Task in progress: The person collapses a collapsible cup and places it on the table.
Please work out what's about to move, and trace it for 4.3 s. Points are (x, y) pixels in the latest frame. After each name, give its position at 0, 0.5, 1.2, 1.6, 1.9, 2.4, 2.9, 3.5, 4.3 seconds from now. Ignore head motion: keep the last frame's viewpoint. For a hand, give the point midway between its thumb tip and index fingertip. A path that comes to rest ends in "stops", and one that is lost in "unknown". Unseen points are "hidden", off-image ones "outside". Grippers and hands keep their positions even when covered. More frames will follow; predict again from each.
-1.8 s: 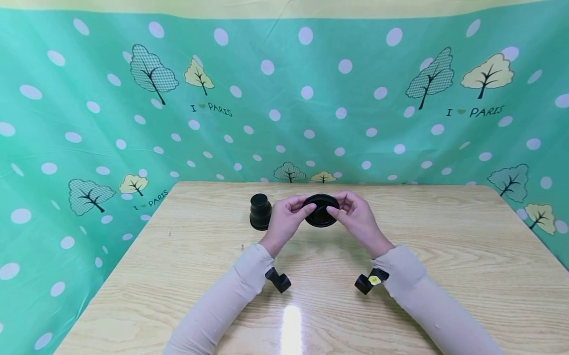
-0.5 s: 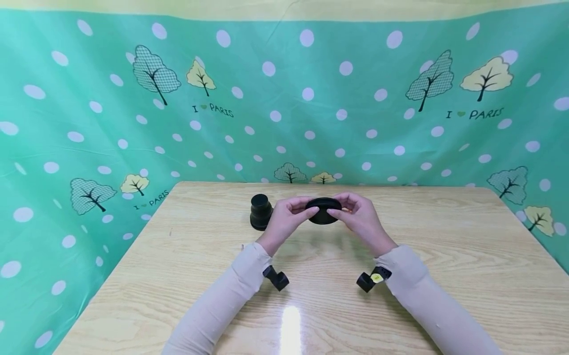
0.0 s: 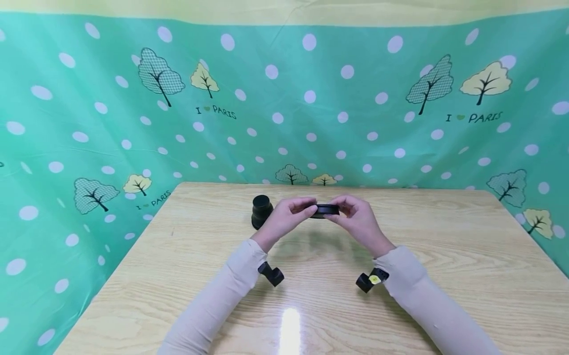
black collapsible cup: (325, 210) (326, 208) (319, 208) (318, 210) (314, 214) (309, 214) (309, 216) stops
left hand: (315, 204) (316, 204) (314, 205) (312, 207) (299, 201) (263, 191) (262, 197) (263, 200) (267, 199)
right hand: (324, 211) (324, 207) (321, 205) (316, 210) (312, 214) (306, 214) (306, 216) (309, 219) (311, 216)

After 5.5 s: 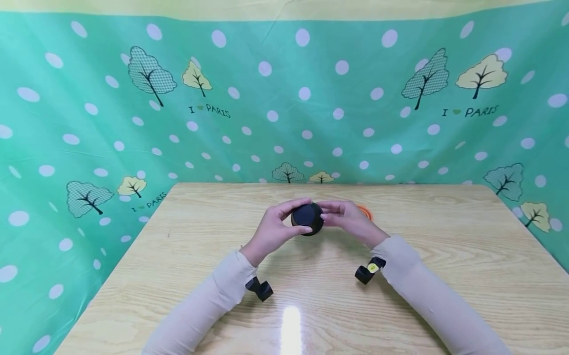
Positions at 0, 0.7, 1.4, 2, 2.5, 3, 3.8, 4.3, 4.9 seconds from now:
black collapsible cup: (307, 218) (310, 222) (312, 230) (312, 226) (313, 221) (321, 212) (313, 212) (312, 224) (317, 216)
left hand: (309, 215) (305, 208) (307, 216) (306, 213) (307, 207) (305, 200) (303, 200) (310, 208) (307, 198)
right hand: (314, 211) (318, 212) (315, 218) (313, 214) (316, 210) (325, 200) (321, 202) (312, 213) (320, 206)

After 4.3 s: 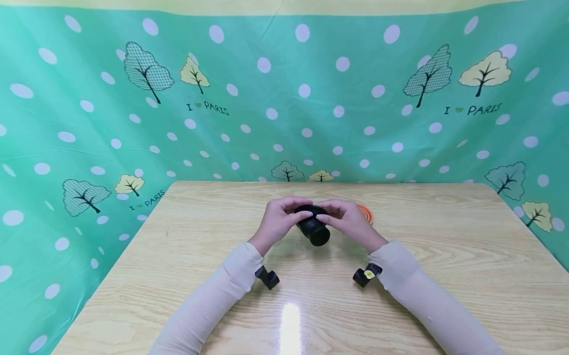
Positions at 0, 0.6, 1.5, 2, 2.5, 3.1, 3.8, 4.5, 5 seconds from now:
black collapsible cup: (312, 224) (316, 216) (313, 218) (309, 224) (315, 214) (314, 214) (315, 221) (321, 212) (319, 212)
right hand: (312, 213) (320, 206) (318, 207) (313, 215) (321, 204) (321, 203) (316, 208) (326, 198) (324, 198)

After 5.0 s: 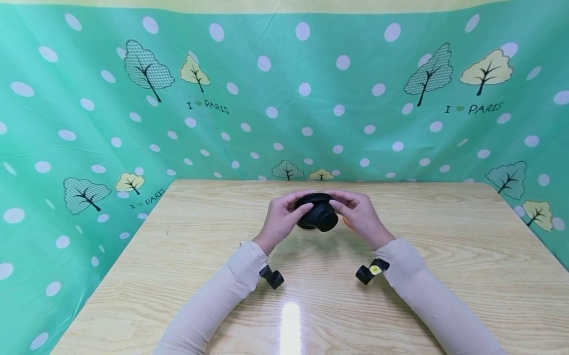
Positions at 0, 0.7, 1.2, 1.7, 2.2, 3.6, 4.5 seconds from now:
right hand: (325, 197) (321, 204) (327, 197) (324, 198) (324, 200) (315, 207) (322, 196)

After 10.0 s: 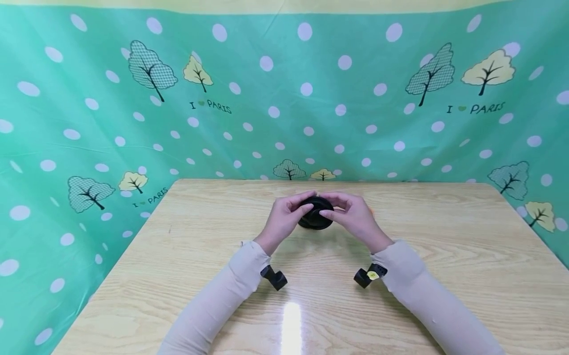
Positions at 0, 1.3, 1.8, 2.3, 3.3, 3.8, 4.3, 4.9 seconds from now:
black collapsible cup: (316, 212) (316, 207) (315, 207) (318, 204) (314, 210) (309, 208) (306, 209) (295, 208)
left hand: (311, 198) (306, 196) (306, 197) (309, 198) (307, 200) (305, 203) (301, 206) (291, 207)

